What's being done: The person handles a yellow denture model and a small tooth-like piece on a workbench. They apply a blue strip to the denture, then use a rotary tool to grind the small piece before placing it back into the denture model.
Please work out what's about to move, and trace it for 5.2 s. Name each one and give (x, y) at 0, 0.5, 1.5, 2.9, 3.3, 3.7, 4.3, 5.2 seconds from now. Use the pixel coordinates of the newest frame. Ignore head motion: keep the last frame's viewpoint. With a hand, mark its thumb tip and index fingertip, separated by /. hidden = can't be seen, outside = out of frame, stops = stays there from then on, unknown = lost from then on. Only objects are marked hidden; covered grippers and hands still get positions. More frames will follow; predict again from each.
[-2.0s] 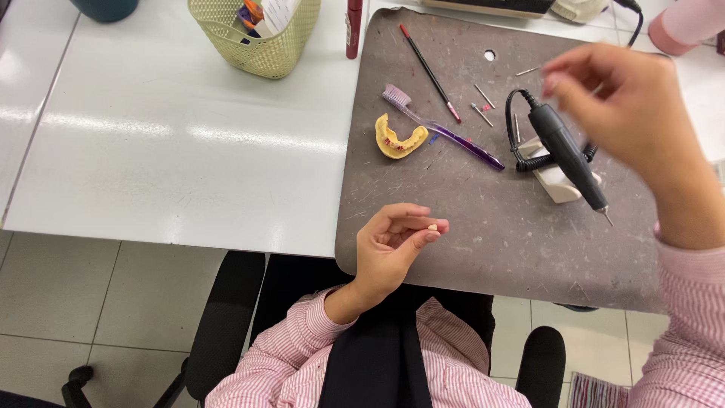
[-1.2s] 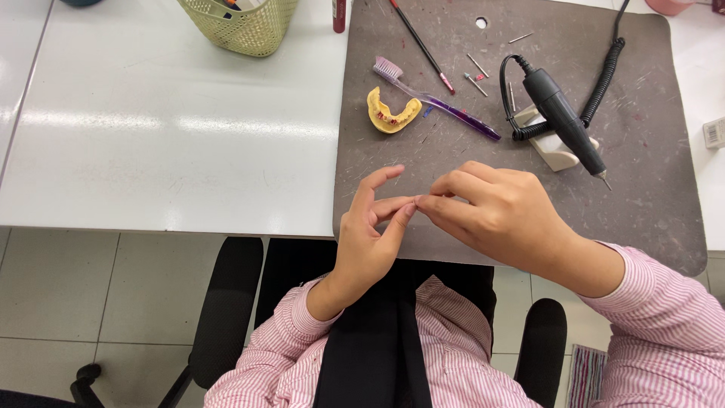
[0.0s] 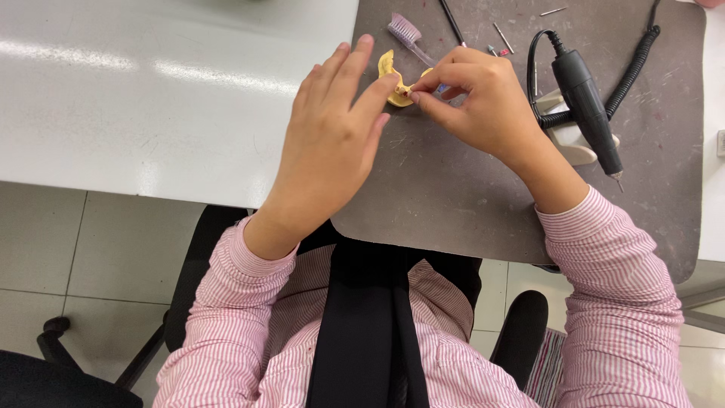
yellow denture model: (398, 86) (400, 83) (413, 81) (415, 89) (416, 85) (421, 75) (419, 84) (419, 84)
small tooth-like crown: (408, 93) (409, 89) hidden (417, 83) (418, 84) (426, 80) (422, 85) (422, 85)
left hand: (382, 116)/(390, 74) (393, 105)/(410, 47) (402, 91)/(410, 61) (406, 105)/(413, 71) (406, 106)/(406, 65) (406, 97)/(407, 62) outside outside
right hand: (420, 96)/(419, 86) (423, 93)/(419, 82) (421, 96)/(429, 71) (425, 102)/(433, 71) (442, 90)/(452, 57) (515, 29)/(512, 17) outside/(708, 78) (618, 48)/(621, 46)

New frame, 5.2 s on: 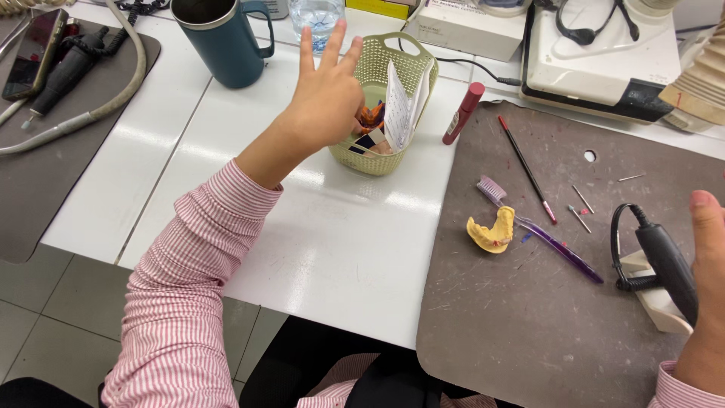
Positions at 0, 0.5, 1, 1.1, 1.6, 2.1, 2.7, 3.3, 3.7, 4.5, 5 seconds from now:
long dark blue paper strip with white end: (367, 141) (370, 126) (516, 169) (540, 214) (502, 224) (498, 231) (484, 253) (504, 255) (504, 255) (465, 190) (394, 165)
left hand: (354, 129)/(355, 112) (364, 117)/(363, 120) (493, 165)/(489, 162) (516, 209)/(514, 205) (485, 231)/(485, 227) (492, 243)/(483, 200) (491, 256)/(493, 250) (494, 265)/(497, 261) (493, 261)/(499, 251) (460, 192)/(463, 181) (394, 121)/(395, 110)
right hand: (699, 218)/(702, 214) (705, 196)/(722, 184) (590, 237)/(579, 210) (562, 250)/(554, 212) (520, 246)/(518, 224) (524, 249)/(526, 227) (512, 263)/(515, 249) (509, 264)/(509, 254) (511, 264)/(511, 250) (542, 232)/(536, 226) (534, 238)/(536, 225)

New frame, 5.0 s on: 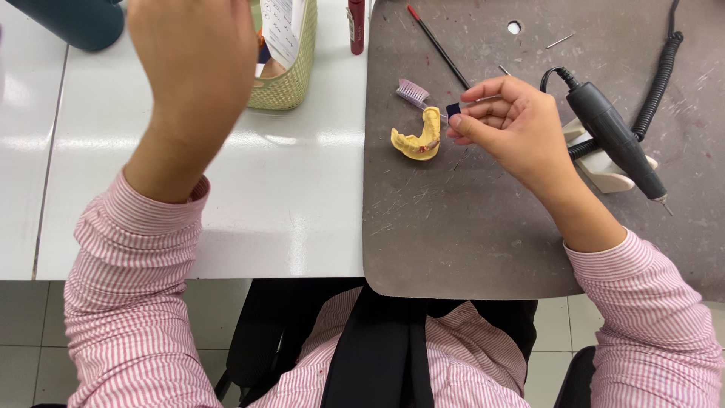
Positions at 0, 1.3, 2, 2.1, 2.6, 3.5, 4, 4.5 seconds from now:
small dark blue paper piece: (453, 110) (428, 134) (426, 139) (426, 139) (428, 140) (429, 140) (436, 138) (428, 136)
left hand: (253, 8)/outside (419, 145)/(412, 138) stops
right hand: (461, 119)/(462, 102) (436, 140)/(440, 130) (435, 145)/(436, 135) (435, 145)/(437, 135) (436, 147)/(438, 138) (436, 147)/(441, 134) (445, 145)/(449, 135) (436, 143)/(440, 135)

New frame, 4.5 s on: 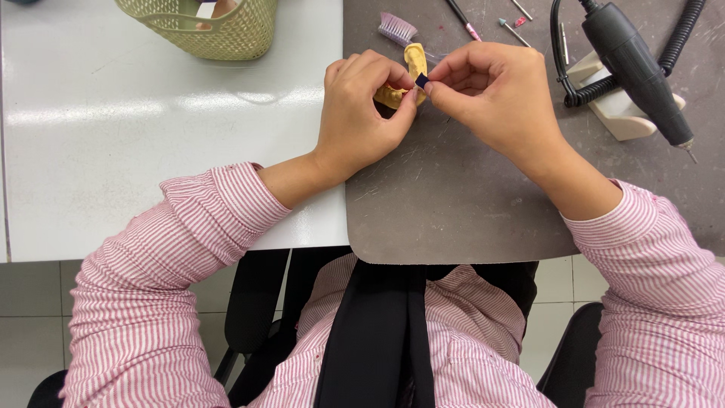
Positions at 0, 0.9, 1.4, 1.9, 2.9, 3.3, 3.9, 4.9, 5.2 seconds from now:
left hand: (412, 95)/(403, 91) (415, 95)/(403, 94) (414, 94)/(404, 94) (414, 95)/(405, 94) (418, 95)/(404, 96) (417, 97)/(407, 96) (414, 95)/(405, 93) (410, 99)/(404, 76) (410, 100)/(402, 75)
right hand: (432, 88)/(435, 78) (428, 93)/(431, 81) (436, 98)/(435, 86) (435, 86)/(439, 76) (431, 93)/(432, 82) (436, 93)/(436, 82) (445, 83)/(449, 71) (433, 87)/(437, 77) (434, 87)/(437, 78)

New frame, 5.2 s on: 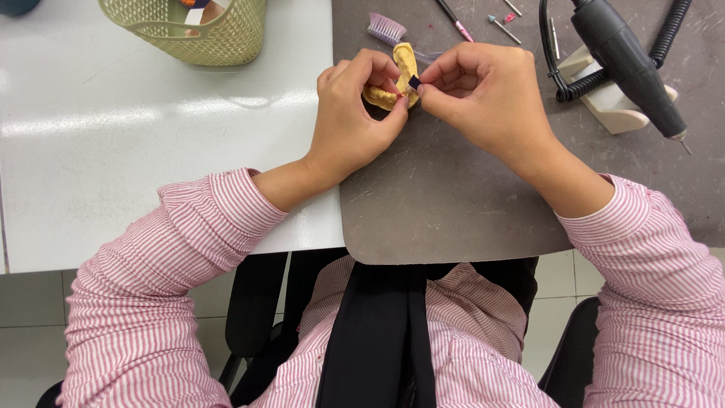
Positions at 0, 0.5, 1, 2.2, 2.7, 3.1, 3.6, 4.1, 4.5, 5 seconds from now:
left hand: (402, 102)/(393, 77) (403, 103)/(393, 78) (403, 101)/(386, 59) (404, 101)/(399, 88) (405, 102)/(396, 76) (403, 101)/(387, 57) (403, 101)/(393, 90) stops

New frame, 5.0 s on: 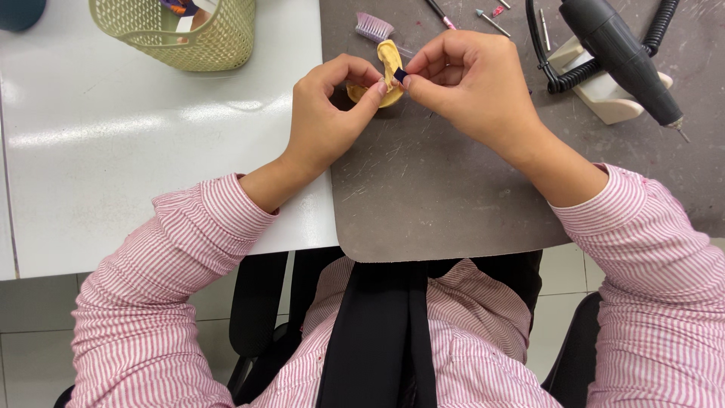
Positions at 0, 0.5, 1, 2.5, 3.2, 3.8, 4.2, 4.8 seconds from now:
left hand: (381, 87)/(376, 83) (384, 91)/(375, 91) (387, 93)/(377, 93) (388, 92)/(375, 98) (384, 94)/(376, 93) (385, 92)/(376, 92) (387, 94)/(373, 98) (386, 96)/(381, 94)

